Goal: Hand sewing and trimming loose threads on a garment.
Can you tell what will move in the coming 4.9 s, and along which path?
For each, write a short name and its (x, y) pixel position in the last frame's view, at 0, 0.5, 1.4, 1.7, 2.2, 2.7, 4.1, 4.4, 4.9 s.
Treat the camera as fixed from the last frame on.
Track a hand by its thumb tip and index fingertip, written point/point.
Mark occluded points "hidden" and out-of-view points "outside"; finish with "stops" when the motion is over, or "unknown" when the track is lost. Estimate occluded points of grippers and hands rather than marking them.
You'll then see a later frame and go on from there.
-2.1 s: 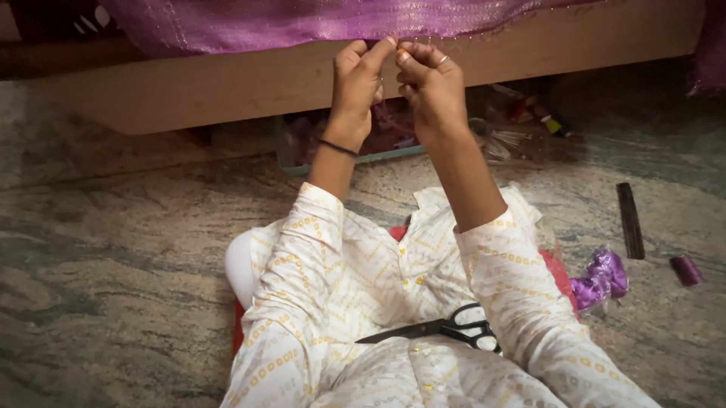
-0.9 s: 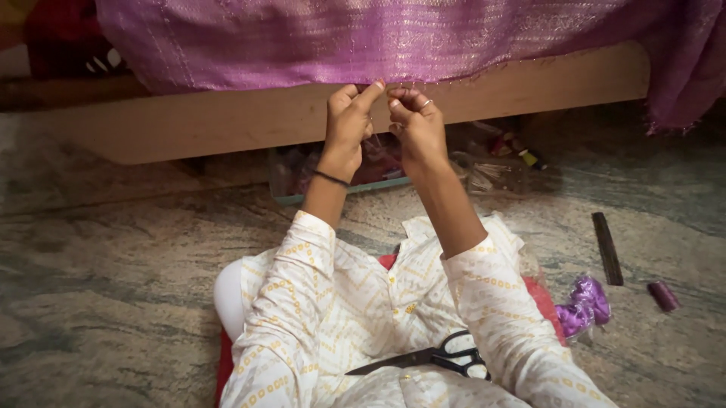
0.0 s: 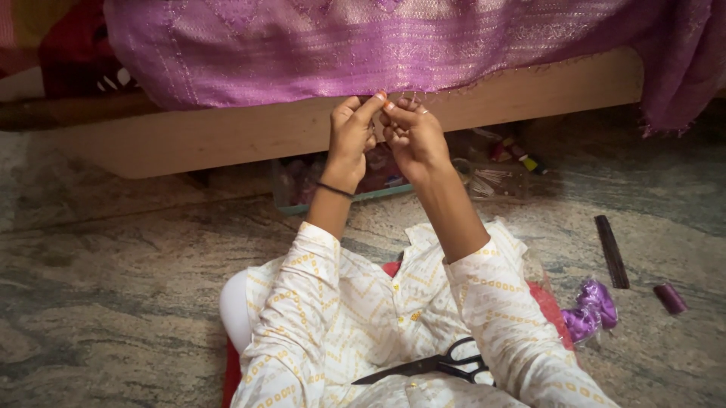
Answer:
purple sewing thread: (380, 127) (388, 146) (381, 122) (382, 121) (382, 121) (388, 117) (450, 128) (453, 134) (463, 140)
sewing needle: (388, 100) (392, 98) (387, 98) (388, 99) (388, 100) (397, 76) (492, 155) (509, 180) (538, 206)
purple saree fabric: (382, 46) (384, 48) (382, 49) (382, 48) (383, 46) (383, 44) (380, 33) (383, 32) (390, 31)
left hand: (379, 96)/(377, 106) (381, 94)/(379, 106) (377, 94)/(378, 105) (379, 95)/(377, 105) (377, 95)/(378, 104) (379, 94)/(373, 106) (382, 109)/(386, 103) (386, 92)/(391, 86) (391, 85)/(395, 84)
right hand: (389, 105)/(398, 101) (396, 111)/(395, 103) (389, 108)/(391, 102) (389, 107)/(392, 102) (394, 106)/(399, 101) (399, 75)/(400, 73) (506, 155)/(509, 154) (524, 183)/(525, 182) (553, 211)/(554, 208)

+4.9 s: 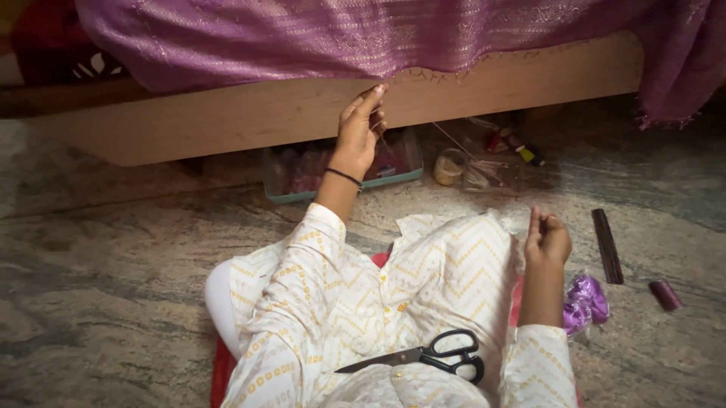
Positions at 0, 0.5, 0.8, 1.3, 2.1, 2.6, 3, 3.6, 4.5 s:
purple sewing thread: (456, 145) (461, 161) (463, 168) (448, 175) (393, 140) (391, 144) (388, 143) (445, 154) (403, 111)
sewing needle: (537, 212) (545, 240) (550, 257) (537, 253) (571, 350) (571, 350) (571, 350) (571, 350) hidden
purple saree fabric: (374, 36) (378, 36) (380, 35) (404, 52) stops
left hand: (378, 91)/(383, 89) (377, 91)/(382, 90) (373, 90)/(376, 89) (368, 98)/(370, 97) (384, 164)/(390, 159) (388, 166)/(394, 162) (399, 175)/(398, 169) (404, 151)/(403, 147) (399, 112)/(396, 120)
right hand: (550, 218)/(552, 215) (562, 248)/(559, 243) (567, 264)/(561, 259) (553, 255)/(553, 252) (407, 173)/(407, 171) (408, 174)/(408, 171) (411, 176)/(407, 163) (562, 278)/(558, 271) (417, 114)/(410, 109)

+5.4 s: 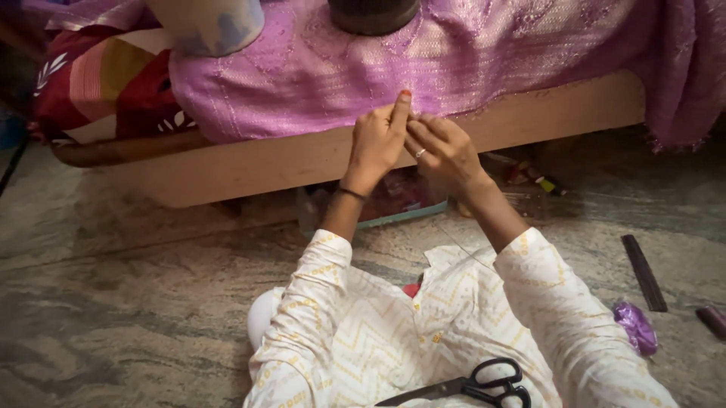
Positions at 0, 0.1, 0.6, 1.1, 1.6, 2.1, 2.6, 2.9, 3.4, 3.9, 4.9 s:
purple sewing thread: (408, 119) (410, 115) (412, 111) (399, 116) (392, 134) (408, 143) (400, 115) (399, 123) (403, 123) (397, 125) (405, 148)
purple saree fabric: (403, 66) (403, 62) (400, 60) (393, 69) (393, 69) (393, 69) (383, 74) stops
left hand: (407, 95)/(407, 119) (407, 100)/(408, 115) (404, 108)/(401, 105) (394, 119)/(391, 106) (387, 134)/(385, 136) (398, 133)/(400, 134) (393, 103)/(400, 103) (383, 93)/(401, 114) (399, 122)/(399, 117) (393, 119)/(394, 117) (397, 149)/(399, 148)
right hand: (416, 148)/(405, 129) (415, 134)/(408, 122) (421, 110)/(422, 103) (405, 120)/(407, 120) (420, 128)/(416, 131) (415, 126)/(412, 127) (403, 132)/(404, 124) (404, 132)/(407, 129) (412, 113)/(410, 117) (403, 127)/(401, 119) (416, 129)/(414, 132)

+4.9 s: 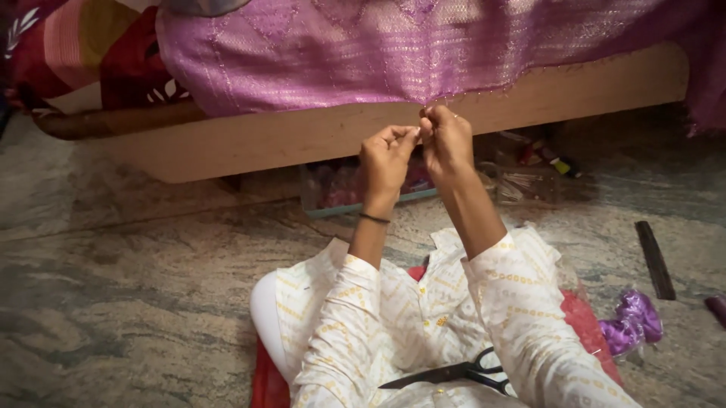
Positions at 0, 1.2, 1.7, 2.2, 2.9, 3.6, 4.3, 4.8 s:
black-handled scissors: (463, 371) (473, 382) (499, 330) (548, 146) (535, 134) (485, 319) (469, 366) (470, 364)
purple sewing thread: (422, 128) (420, 154) (415, 149) (414, 128) (412, 129) (410, 162) (415, 163) (424, 169)
purple saree fabric: (411, 50) (427, 54) (429, 50) (418, 45) (418, 45) (418, 45) (425, 48) (426, 45)
left hand: (415, 129)/(416, 128) (418, 109)/(419, 108) (419, 106)/(418, 112) (415, 113)/(418, 113) (416, 111)/(418, 115) (418, 109)/(416, 107) (424, 103)/(419, 102) (433, 111)/(430, 108)
right hand: (434, 107)/(431, 111) (523, 406)/(509, 388) (521, 347)/(511, 335) (547, 193)/(552, 176) (536, 178)/(544, 169) (502, 352)/(499, 332) (493, 395)/(490, 372) (493, 397)/(489, 371)

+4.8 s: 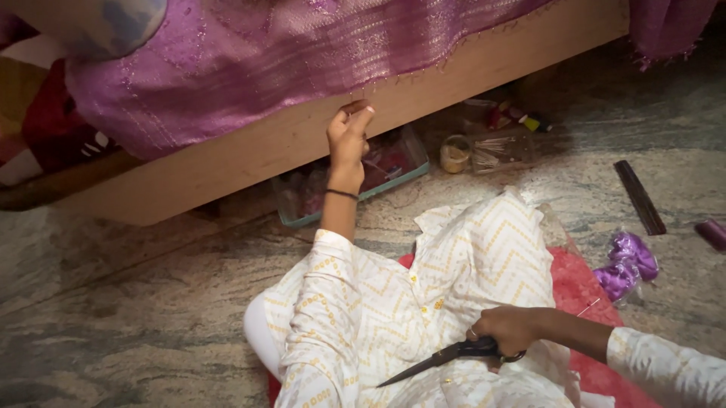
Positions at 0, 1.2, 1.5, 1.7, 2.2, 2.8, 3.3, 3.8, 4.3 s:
black-handled scissors: (458, 350) (460, 354) (460, 353) (460, 354) (458, 354) (459, 361) (460, 359) (458, 368) (458, 368)
purple sewing thread: (375, 167) (376, 156) (378, 160) (381, 161) (384, 161) (383, 162) (379, 159) (399, 199) (413, 230)
purple saree fabric: (343, 45) (341, 49) (341, 48) (341, 49) (339, 46) (335, 44) (337, 41) (325, 70) (325, 70)
left hand: (369, 108)/(366, 105) (361, 99)/(362, 107) (361, 103)/(362, 109) (358, 102)/(358, 108) (367, 100)/(363, 106) (369, 108)/(364, 92) (362, 99)/(365, 102) (377, 149)/(382, 149) (250, 208)/(252, 210)
right hand: (494, 375)/(487, 349) (496, 379)/(488, 350) (495, 379)/(488, 350) (496, 379)/(488, 351) (494, 381)/(487, 351) (511, 373)/(493, 359) (492, 359)/(482, 350) (401, 229)/(400, 200) (484, 225)/(478, 226)

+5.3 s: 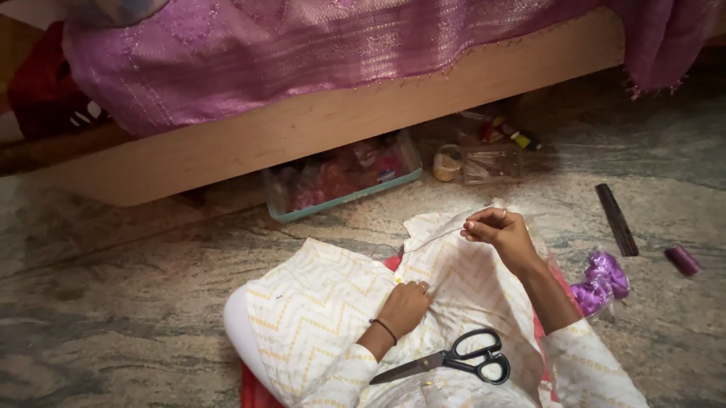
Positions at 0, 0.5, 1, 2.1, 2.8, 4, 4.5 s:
purple sewing thread: (433, 239) (434, 235) (413, 207) (401, 210) (403, 207) (404, 189) (425, 167)
left hand: (422, 304)/(424, 303) (421, 307)/(421, 304) (396, 210)/(405, 207) (382, 191)/(398, 186) (384, 192)/(399, 186) (395, 200)/(391, 196) (364, 179)/(385, 186)
right hand: (472, 223)/(470, 221) (466, 223)/(463, 221) (424, 208)/(423, 203) (409, 207)/(406, 202) (406, 206)/(405, 201) (422, 177)/(422, 174) (481, 131)/(481, 133)

